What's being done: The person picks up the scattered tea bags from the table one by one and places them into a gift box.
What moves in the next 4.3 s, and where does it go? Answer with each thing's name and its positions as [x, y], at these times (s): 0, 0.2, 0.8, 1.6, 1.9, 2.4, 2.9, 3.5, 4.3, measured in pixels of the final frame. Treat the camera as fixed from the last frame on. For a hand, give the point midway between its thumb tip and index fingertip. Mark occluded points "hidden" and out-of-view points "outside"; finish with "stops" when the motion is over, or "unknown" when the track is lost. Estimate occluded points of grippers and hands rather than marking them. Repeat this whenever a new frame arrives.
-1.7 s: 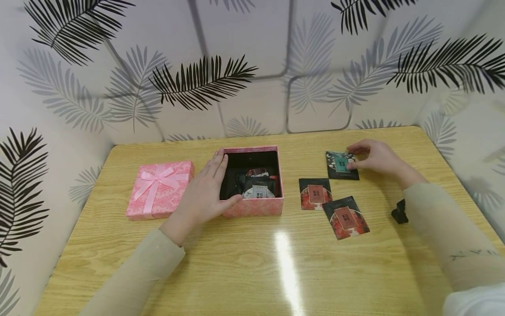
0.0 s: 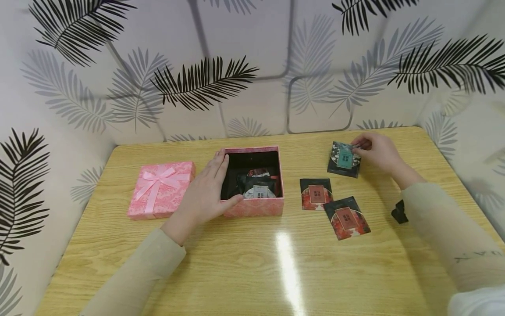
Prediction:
black and teal tea bag: [344, 159] [344, 157] [343, 149] [326, 142] [315, 140] [290, 142] [270, 152] [256, 167] [250, 184]
right hand: [345, 149] [345, 146] [344, 137] [326, 126] [316, 123] [293, 125] [274, 134] [261, 150] [256, 170]

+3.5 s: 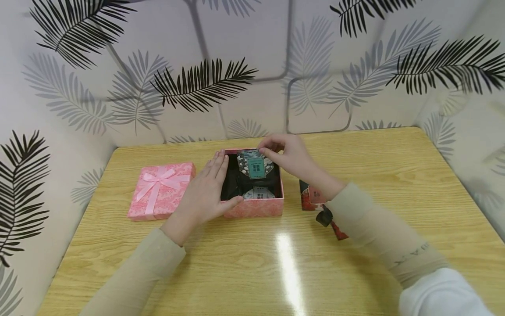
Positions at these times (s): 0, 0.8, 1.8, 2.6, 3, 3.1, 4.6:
black and teal tea bag: [256, 168] [250, 185] [253, 189] stops
right hand: [260, 151] [255, 171] [255, 172] [266, 170] [275, 168] [279, 167] [321, 175]

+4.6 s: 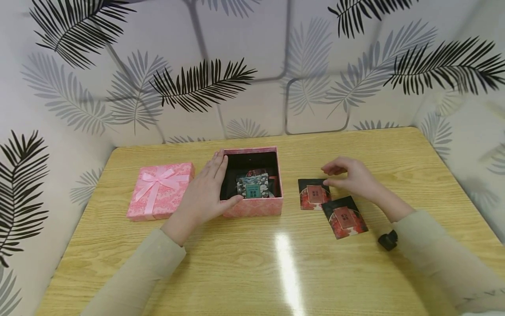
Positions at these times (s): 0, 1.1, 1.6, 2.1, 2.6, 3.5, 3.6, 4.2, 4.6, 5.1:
black and red tea bag: [315, 194] [314, 195] [314, 193] [313, 191] [312, 188] [312, 167] [312, 165] [305, 146] [289, 139] [265, 147]
right hand: [319, 175] [315, 184] [314, 185] [314, 182] [314, 176] [314, 154] [314, 151] [308, 131] [293, 125] [270, 133]

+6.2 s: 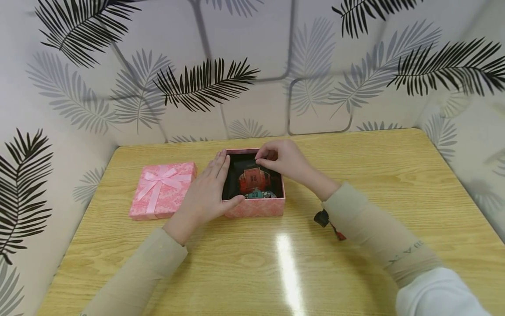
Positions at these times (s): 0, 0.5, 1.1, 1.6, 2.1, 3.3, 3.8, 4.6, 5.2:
black and red tea bag: [253, 176] [253, 185] stops
black and red tea bag: [339, 234] [339, 234] [339, 234] [339, 234] [339, 234] [339, 234] [339, 234] [339, 234] [352, 215]
right hand: [258, 161] [257, 168] [257, 168] [263, 164] [281, 162] [326, 173] [332, 184] [336, 197] [337, 204]

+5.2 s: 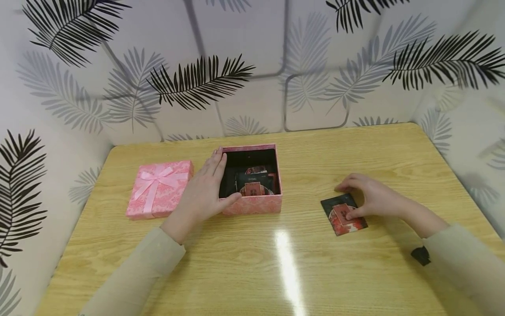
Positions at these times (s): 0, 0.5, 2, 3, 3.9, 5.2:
black and red tea bag: [344, 214] [342, 210] [338, 198] [317, 155] [284, 135] [250, 154]
right hand: [334, 200] [332, 199] [333, 181] [316, 142] [287, 122] [253, 139]

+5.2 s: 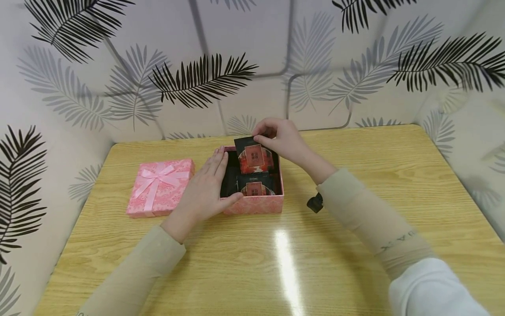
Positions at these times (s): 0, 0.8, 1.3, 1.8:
black and red tea bag: [254, 155] [250, 171] [253, 179] [252, 185]
right hand: [255, 139] [252, 155] [252, 162] [252, 162]

